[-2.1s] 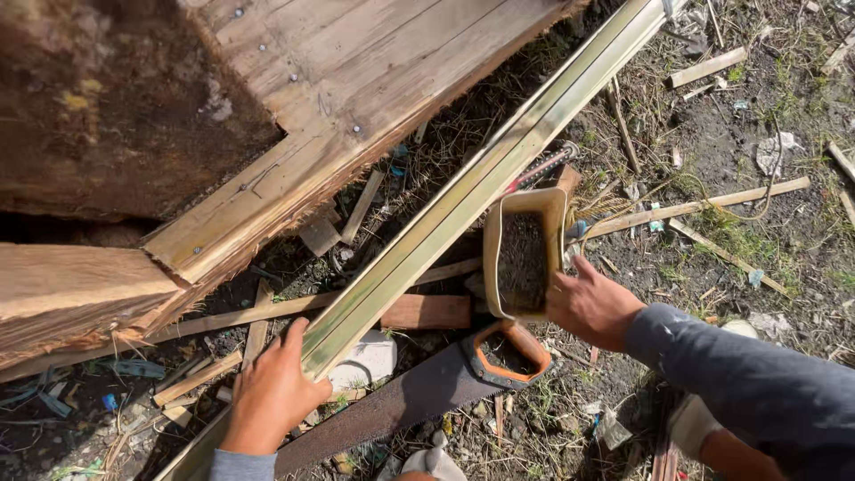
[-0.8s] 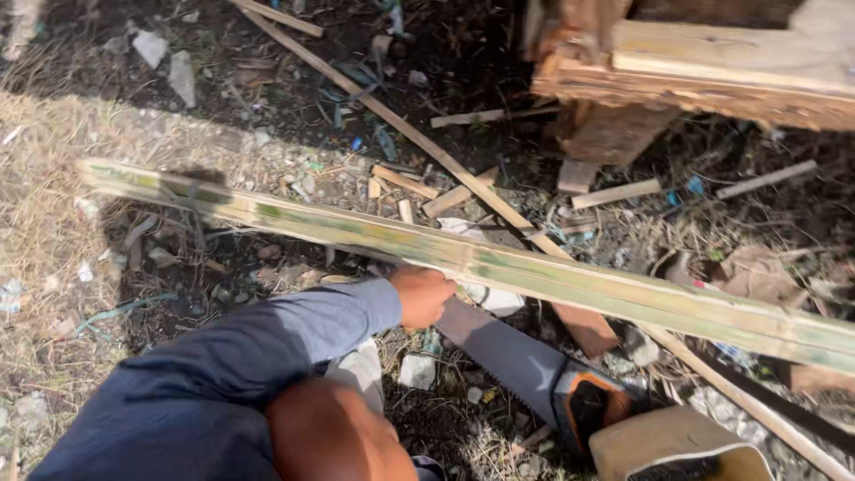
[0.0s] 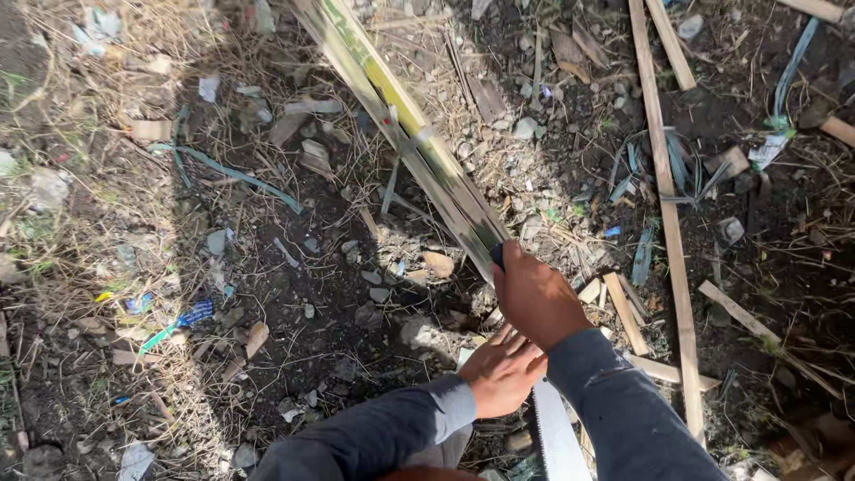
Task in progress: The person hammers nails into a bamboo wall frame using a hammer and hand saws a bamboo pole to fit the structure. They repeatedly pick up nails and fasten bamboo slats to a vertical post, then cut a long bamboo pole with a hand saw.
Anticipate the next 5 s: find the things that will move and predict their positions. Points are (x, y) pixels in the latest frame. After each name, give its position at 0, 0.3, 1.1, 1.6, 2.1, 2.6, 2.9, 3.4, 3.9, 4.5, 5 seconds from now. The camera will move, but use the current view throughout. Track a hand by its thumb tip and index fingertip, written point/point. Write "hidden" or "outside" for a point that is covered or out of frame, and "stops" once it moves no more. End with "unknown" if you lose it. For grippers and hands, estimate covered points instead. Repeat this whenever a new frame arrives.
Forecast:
bundle of bamboo slats: (474, 234) (464, 215) (472, 206) (468, 217) (650, 390) outside outside outside outside outside outside
long knife with black and blue handle: (448, 198) (455, 191) (454, 181) (444, 184) (673, 478) outside outside outside outside outside outside
left hand: (526, 382)/(546, 353) (535, 382)/(548, 366) (519, 353)/(530, 341) (517, 361)/(531, 347) (561, 376)/(596, 357) outside outside outside outside outside outside
right hand: (499, 272)/(513, 261) (486, 256)/(503, 250) (492, 253)/(509, 240) (482, 234)/(497, 222) outside outside outside outside outside outside outside

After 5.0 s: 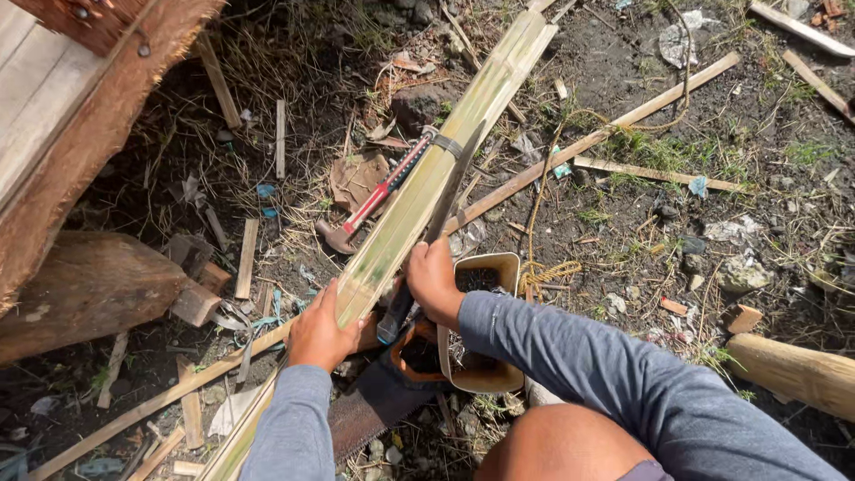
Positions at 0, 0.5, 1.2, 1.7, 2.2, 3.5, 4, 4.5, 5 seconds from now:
bundle of bamboo slats: (363, 283) (392, 271) (525, 59) (525, 59) (525, 59) outside (414, 36) stops
long knife with black and blue handle: (437, 224) (502, 231) (600, 87) stops
red-handled claw hammer: (375, 198) (375, 198) (393, 186) (401, 168) (508, 147) (627, 186) stops
single green bamboo slat: hidden hidden hidden hidden hidden (456, 167) (457, 172) (528, 40) (537, 37)
left hand: (357, 331)/(329, 286) (363, 322)/(338, 282) (367, 221)/(362, 206) (374, 206)/(368, 193) (457, 186)/(461, 154) (405, 187)/(396, 177) (414, 232)/(393, 221) (454, 169)/(416, 129) (445, 177)/(399, 139)
right hand: (414, 264)/(413, 271) (494, 238)/(493, 244) (500, 179)/(498, 152) (505, 167)/(499, 143) (497, 162)/(501, 146) (487, 121)/(483, 128) (499, 109)/(484, 112) (455, 158)/(428, 160) (461, 135)/(446, 126)

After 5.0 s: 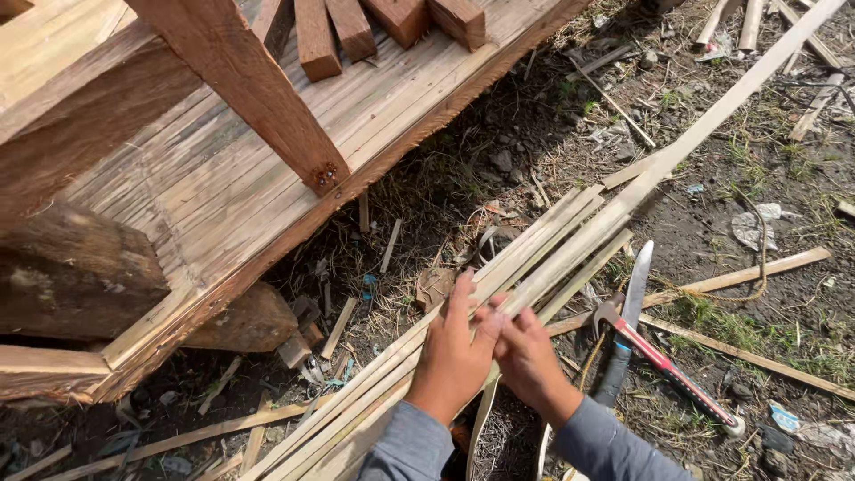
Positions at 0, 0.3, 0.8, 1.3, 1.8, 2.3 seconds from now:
single green bamboo slat: (581, 243) (570, 269) (492, 196) outside outside (318, 83)
left hand: (484, 333)/(457, 293) (425, 407)/(406, 380) (470, 250)/(459, 247) (291, 73)/(286, 85) (335, 126)/(329, 109) (350, 135)/(346, 127)
right hand: (504, 305)/(497, 289) (604, 236)/(590, 218) (437, 339)/(426, 301) (376, 240)/(376, 210) (330, 178)/(342, 134) (476, 258)/(482, 235)

